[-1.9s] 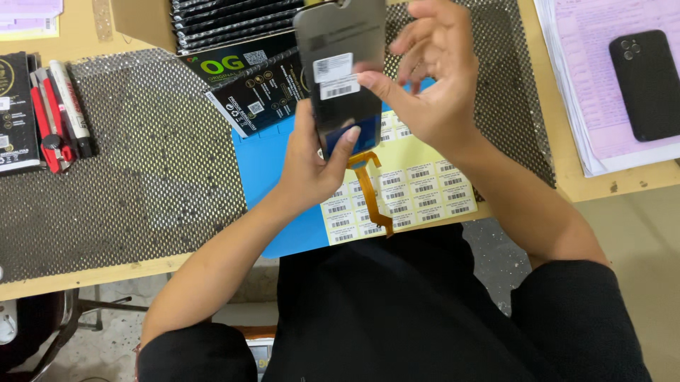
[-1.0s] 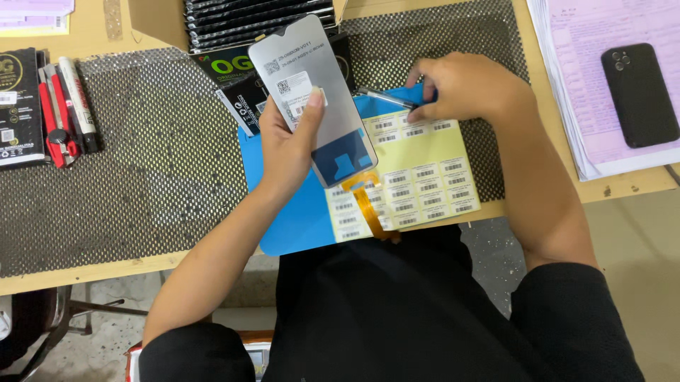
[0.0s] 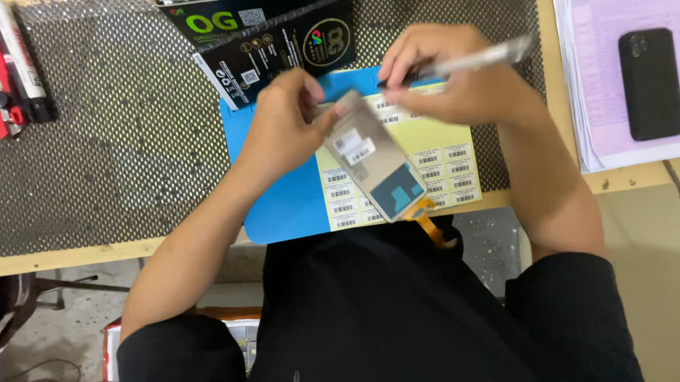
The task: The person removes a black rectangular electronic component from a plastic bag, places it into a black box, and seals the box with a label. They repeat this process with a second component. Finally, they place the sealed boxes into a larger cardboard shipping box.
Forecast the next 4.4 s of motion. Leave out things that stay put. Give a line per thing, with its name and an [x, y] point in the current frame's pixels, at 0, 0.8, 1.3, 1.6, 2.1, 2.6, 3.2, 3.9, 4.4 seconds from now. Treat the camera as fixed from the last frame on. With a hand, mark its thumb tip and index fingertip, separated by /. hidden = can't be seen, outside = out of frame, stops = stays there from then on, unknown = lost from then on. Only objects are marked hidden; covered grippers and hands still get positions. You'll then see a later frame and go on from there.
phone screen with orange flex cable: [372, 157] [380, 170] [379, 164] [379, 164] [380, 164] [379, 164] [380, 161] [377, 160] [393, 117]
small white barcode sticker: [360, 152] [365, 160] [361, 158] [361, 159] [361, 159] [361, 158] [360, 160] [358, 160] [387, 117]
clear pen with black grip: [457, 65] [418, 133] [418, 125] [419, 125] [420, 123] [420, 122] [440, 83] [437, 99] [437, 99]
left hand: [340, 107]/[319, 103] [365, 182]/[342, 128] [367, 180]/[336, 126] [364, 178]/[338, 123] [364, 178]/[339, 125] [363, 178]/[338, 123] [352, 190]/[338, 119] [344, 197]/[339, 120] [352, 111]/[317, 24]
right hand: [384, 98]/[391, 91] [363, 148]/[382, 150] [365, 137]/[386, 146] [365, 136]/[387, 146] [367, 133]/[388, 145] [367, 132]/[389, 145] [406, 100]/[424, 105] [371, 139]/[375, 125] [408, 107]/[406, 19]

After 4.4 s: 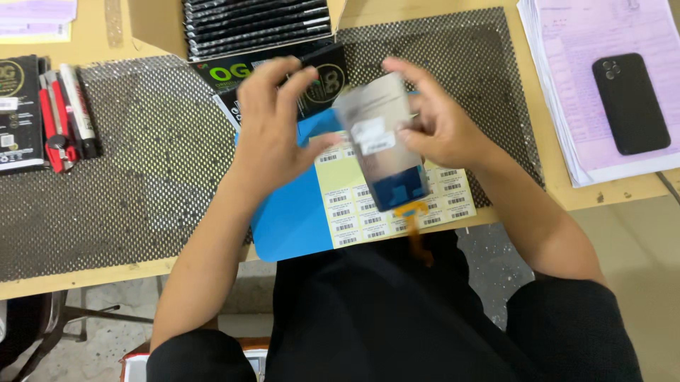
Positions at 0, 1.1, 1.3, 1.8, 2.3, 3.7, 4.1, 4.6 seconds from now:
phone screen with orange flex cable: [382, 143] [458, 25] [437, 42] hidden hidden hidden hidden hidden
small white barcode sticker: [377, 143] [467, 24] [442, 41] hidden hidden hidden hidden hidden
black OG packaging sleeve: [303, 87] [340, 121] [338, 117] [331, 113] [139, 51] [351, 121] [363, 132] [379, 142]
black OG cardboard box: [260, 37] [260, 37] [260, 37] [260, 37] [252, 21] [349, 165] [347, 170] [349, 149]
left hand: [344, 138]/[311, 72] [371, 146]/[318, 80] [368, 142]/[315, 80] [358, 138]/[312, 69] [112, 89]/[90, 77] [298, 135]/[297, 114] [348, 120]/[346, 110] [374, 144]/[372, 134]
right hand: [394, 134]/[387, 63] [475, 51]/outside [451, 68]/[536, 6] [381, 119]/[385, 88] [295, 81]/[282, 33] [369, 195]/[390, 175] [363, 194]/[395, 162] [440, 167]/[454, 130]

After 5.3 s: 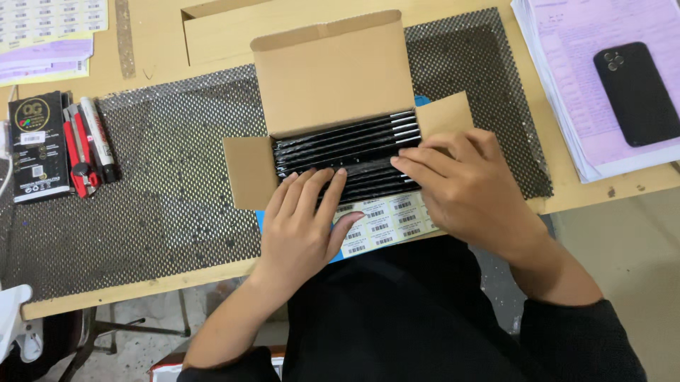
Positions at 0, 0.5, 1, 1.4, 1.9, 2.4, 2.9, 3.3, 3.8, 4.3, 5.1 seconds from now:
left hand: [362, 214]/[343, 174] [212, 172]/[182, 138] [320, 164]/[292, 145] [306, 220]/[298, 154] [321, 209]/[320, 170] [330, 208]/[317, 166] [340, 201]/[316, 167] [351, 197]/[337, 174] [351, 201]/[333, 176] [367, 239]/[357, 217] [392, 226]/[358, 203]
right hand: [423, 167]/[395, 160] [496, 119]/[512, 80] [405, 139]/[415, 118] [418, 205]/[421, 164] [407, 189]/[413, 183] [405, 189]/[415, 182] [409, 187]/[413, 182] [393, 188]/[404, 171] [391, 191]/[401, 174] [375, 210]/[378, 156] [407, 139]/[385, 127]

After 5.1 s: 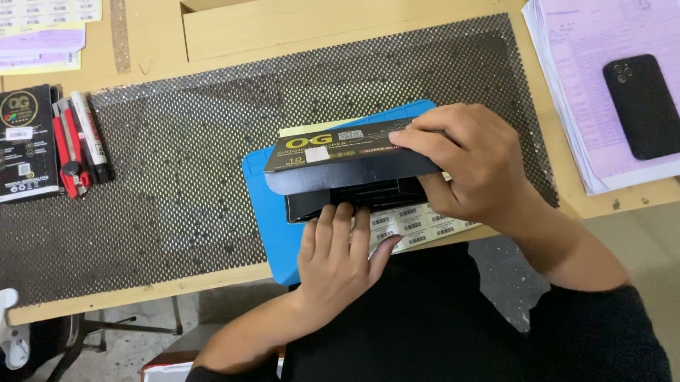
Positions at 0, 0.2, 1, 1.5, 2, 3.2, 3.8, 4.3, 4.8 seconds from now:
black OG cardboard box: [353, 170] [350, 168] [358, 160] [355, 161] [365, 160] outside outside outside outside
left hand: [398, 236]/[363, 211] [406, 247]/[361, 216] [314, 210]/[294, 190] [314, 226]/[297, 191] [332, 229]/[310, 143] [303, 117]/[294, 114] [304, 119]/[299, 117] [302, 118]/[297, 114] [300, 114]/[297, 111]
right hand: [419, 148]/[396, 136] [419, 152]/[398, 138] [397, 192]/[387, 187] [390, 217]/[385, 193] [365, 220]/[365, 199] outside outside outside outside

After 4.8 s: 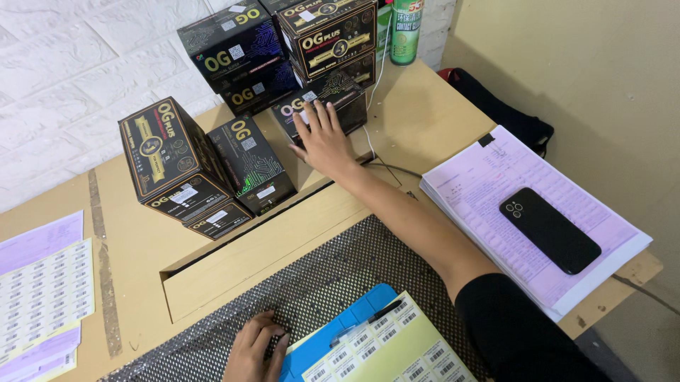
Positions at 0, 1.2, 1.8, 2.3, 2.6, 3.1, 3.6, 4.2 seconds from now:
black OG cardboard box: [321, 111] [345, 96] [356, 88] [357, 114] stops
black OG cardboard box: [251, 164] [251, 164] [251, 164] [260, 166] [300, 199] [294, 274] [306, 275] [305, 269]
left hand: [288, 338]/[284, 333] [289, 338]/[287, 332] [292, 335]/[287, 330] [289, 343]/[286, 333] [281, 339]/[274, 331] [275, 346]/[247, 323] outside/[233, 353] outside/[256, 380]
right hand: [287, 146]/[294, 112] [316, 120]/[316, 100] [309, 118]/[313, 91] [267, 204]/[267, 158] [320, 229]/[312, 182] [351, 277]/[333, 225] [344, 318]/[325, 244] [337, 310]/[324, 254]

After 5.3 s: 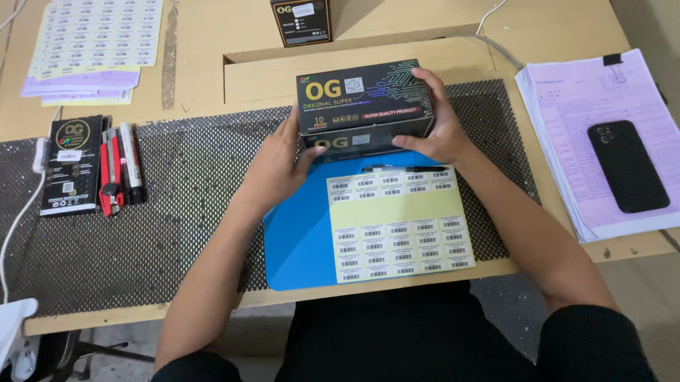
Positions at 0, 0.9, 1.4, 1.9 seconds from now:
left hand: [323, 147]/[301, 95] [360, 154]/[351, 124] [370, 158]/[348, 139] [352, 139]/[348, 133]
right hand: [396, 139]/[414, 74] [353, 111]/[361, 83] [367, 128]/[369, 98] [354, 128]/[356, 77]

